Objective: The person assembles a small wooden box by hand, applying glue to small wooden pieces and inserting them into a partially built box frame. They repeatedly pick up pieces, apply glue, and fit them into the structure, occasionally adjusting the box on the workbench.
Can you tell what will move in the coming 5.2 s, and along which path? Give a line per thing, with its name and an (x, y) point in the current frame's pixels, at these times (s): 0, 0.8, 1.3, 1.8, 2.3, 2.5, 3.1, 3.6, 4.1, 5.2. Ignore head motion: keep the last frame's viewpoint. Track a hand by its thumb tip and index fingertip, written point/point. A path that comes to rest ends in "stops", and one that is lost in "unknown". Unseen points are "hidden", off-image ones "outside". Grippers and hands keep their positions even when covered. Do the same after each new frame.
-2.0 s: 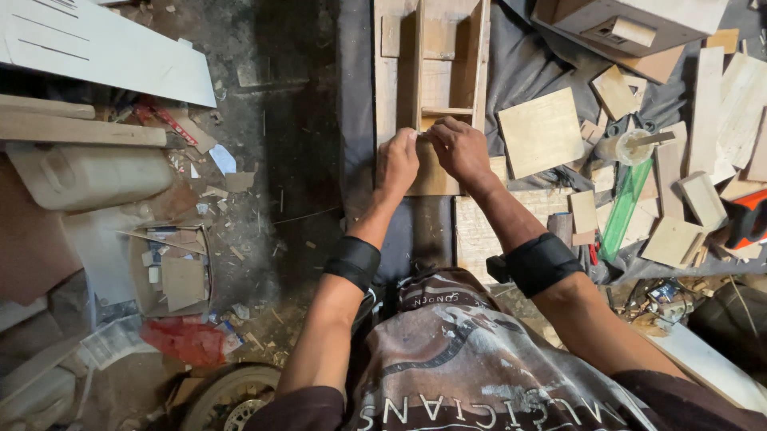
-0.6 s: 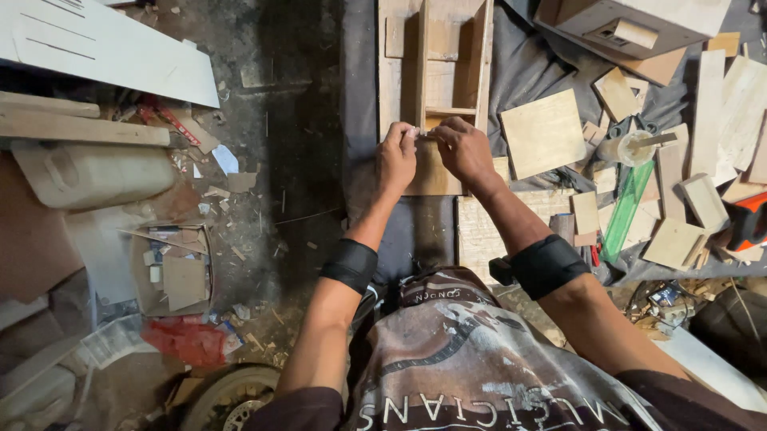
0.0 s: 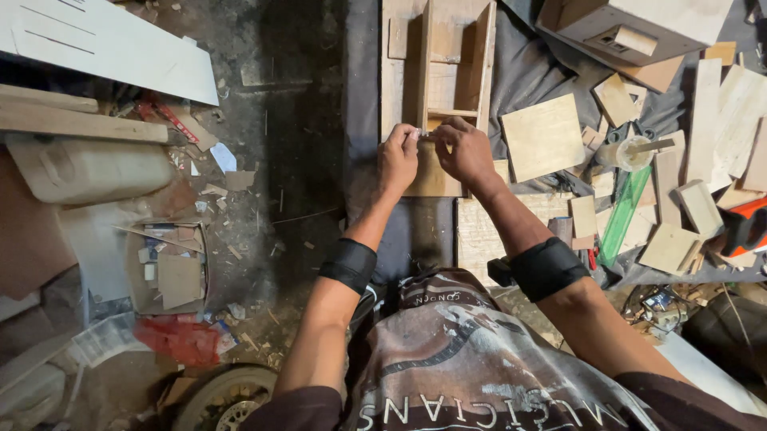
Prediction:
left hand: (415, 131)/(414, 130) (414, 132)/(414, 130) (414, 132)/(414, 131) (414, 133)/(413, 130) (416, 132)/(415, 132) (416, 134)/(415, 131) (414, 132)/(415, 131) (397, 137)/(399, 134) (367, 174)/(356, 165) (417, 129)/(410, 114)
right hand: (435, 136)/(435, 135) (431, 132)/(436, 130) (434, 131)/(435, 132) (424, 133)/(427, 132) (437, 135)/(432, 129) (434, 134)/(431, 130) (433, 134)/(433, 130) (491, 149)/(489, 135) (517, 163)/(515, 152) (488, 133)/(492, 118)

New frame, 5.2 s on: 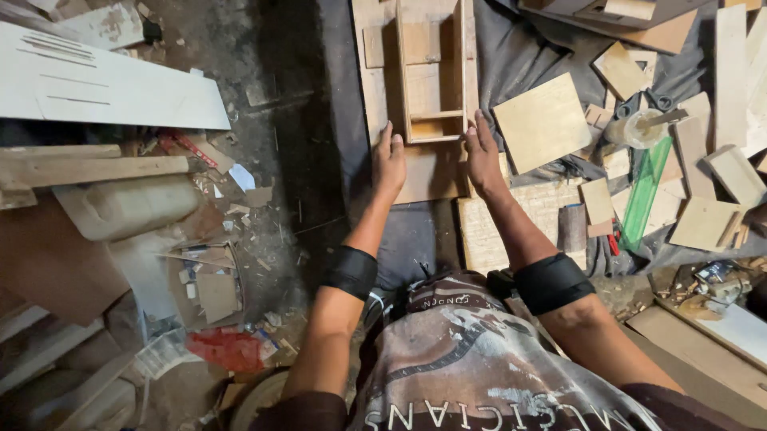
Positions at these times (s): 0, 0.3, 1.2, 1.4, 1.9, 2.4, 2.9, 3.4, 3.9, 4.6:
left hand: (397, 136)/(389, 121) (396, 149)/(388, 126) (408, 150)/(396, 122) (407, 149)/(397, 124) (406, 149)/(397, 126) (406, 112)/(401, 108) (408, 112)/(399, 105) (419, 106)/(405, 80) stops
right hand: (470, 129)/(474, 112) (476, 133)/(483, 110) (476, 131)/(472, 114) (468, 143)/(471, 135) (464, 146)/(466, 134) (472, 110)/(468, 106) (469, 111)/(466, 108) (462, 93)/(463, 75) stops

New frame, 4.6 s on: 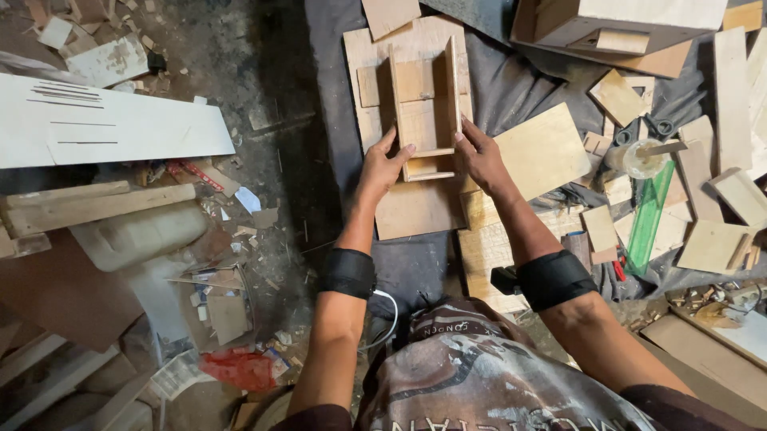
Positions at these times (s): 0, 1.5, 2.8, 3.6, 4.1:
left hand: (414, 146)/(399, 123) (402, 155)/(397, 139) (412, 168)/(397, 140) stops
right hand: (457, 134)/(458, 114) (471, 147)/(469, 143) (459, 163)/(465, 146) stops

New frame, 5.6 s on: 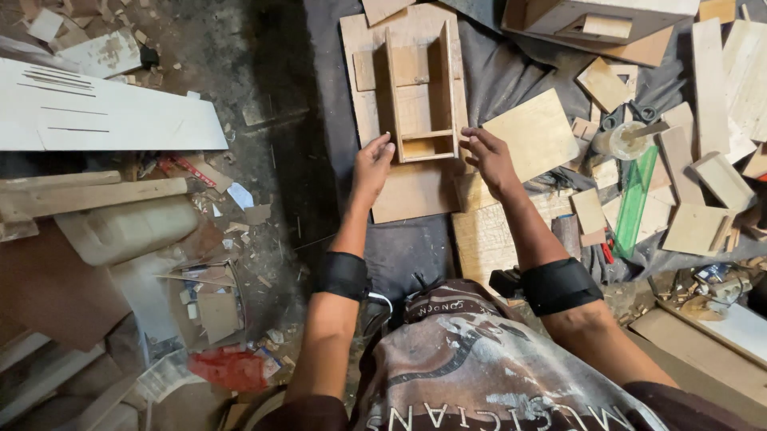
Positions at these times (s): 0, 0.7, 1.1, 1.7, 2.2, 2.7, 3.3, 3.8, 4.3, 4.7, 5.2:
left hand: (392, 147)/(391, 136) (420, 164)/(417, 166) (455, 159)/(443, 149) (460, 165)/(457, 153) (460, 164)/(456, 151) (392, 167)/(387, 155) (394, 198)/(388, 208) (410, 270)/(410, 259) (538, 264)/(545, 248) (569, 322)/(582, 298) (569, 303)/(575, 298)
right hand: (471, 139)/(462, 132) (478, 146)/(482, 160) (494, 173)/(497, 171) (516, 187)/(519, 180) (515, 189)/(518, 183) (498, 174)/(499, 166) (502, 185)/(508, 174) (548, 221)/(549, 201) (576, 284)/(593, 234) (588, 325)/(621, 278) (644, 321)/(657, 293)

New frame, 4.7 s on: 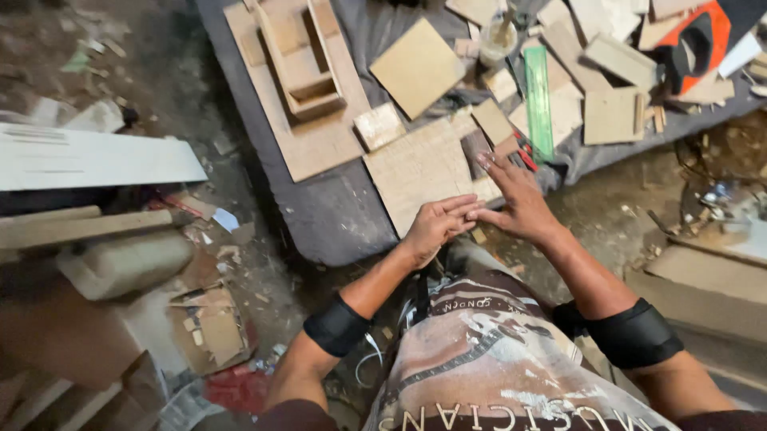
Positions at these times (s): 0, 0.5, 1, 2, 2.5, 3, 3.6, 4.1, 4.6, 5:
left hand: (460, 219)/(474, 196) (446, 195)/(467, 198) (609, 67)/(566, 47) (688, 105)/(653, 44) (398, 126)/(438, 97) (366, 209)/(371, 213) (379, 203)/(378, 206) (408, 188)/(409, 198) (469, 208)/(466, 201) (475, 187)/(471, 174)
right hand: (473, 215)/(483, 156) (523, 196)/(524, 163) (592, 103)/(550, 106) (677, 70)/(596, 69) (474, 203)/(451, 168) (543, 172)/(553, 175) (590, 193)/(601, 195) (616, 128)/(616, 109) (661, 54)/(656, 49) (678, 87)/(676, 58)

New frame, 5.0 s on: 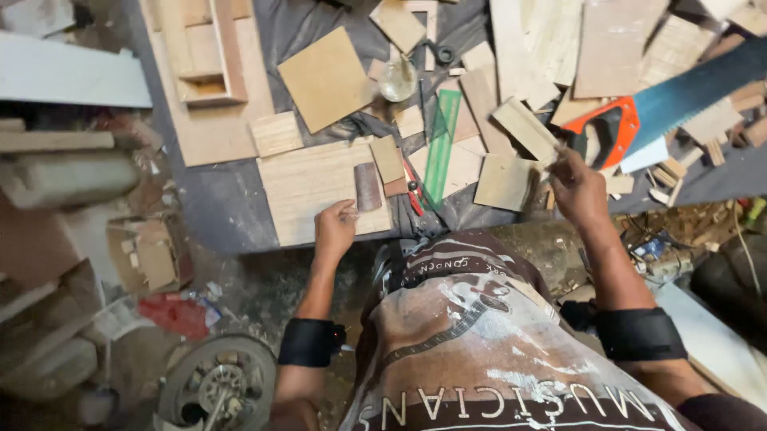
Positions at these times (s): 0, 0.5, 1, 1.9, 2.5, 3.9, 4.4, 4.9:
small square plywood piece: (506, 183) (506, 183) (506, 183) (496, 182) (475, 151) (453, 148) (554, 71) (554, 71)
left hand: (349, 214)/(351, 200) (354, 193)/(365, 187) (336, 207)/(338, 180) (446, 200)/(446, 160) (462, 172)/(460, 165) (334, 248)/(323, 237) (336, 204)/(337, 193) (310, 238)/(301, 224)
right hand: (555, 174)/(560, 146) (531, 213)/(532, 205) (521, 216)/(543, 188) (530, 165)/(520, 168) (571, 90)/(633, 36) (463, 181)/(453, 131) (468, 157)/(474, 132) (477, 137)/(479, 129)

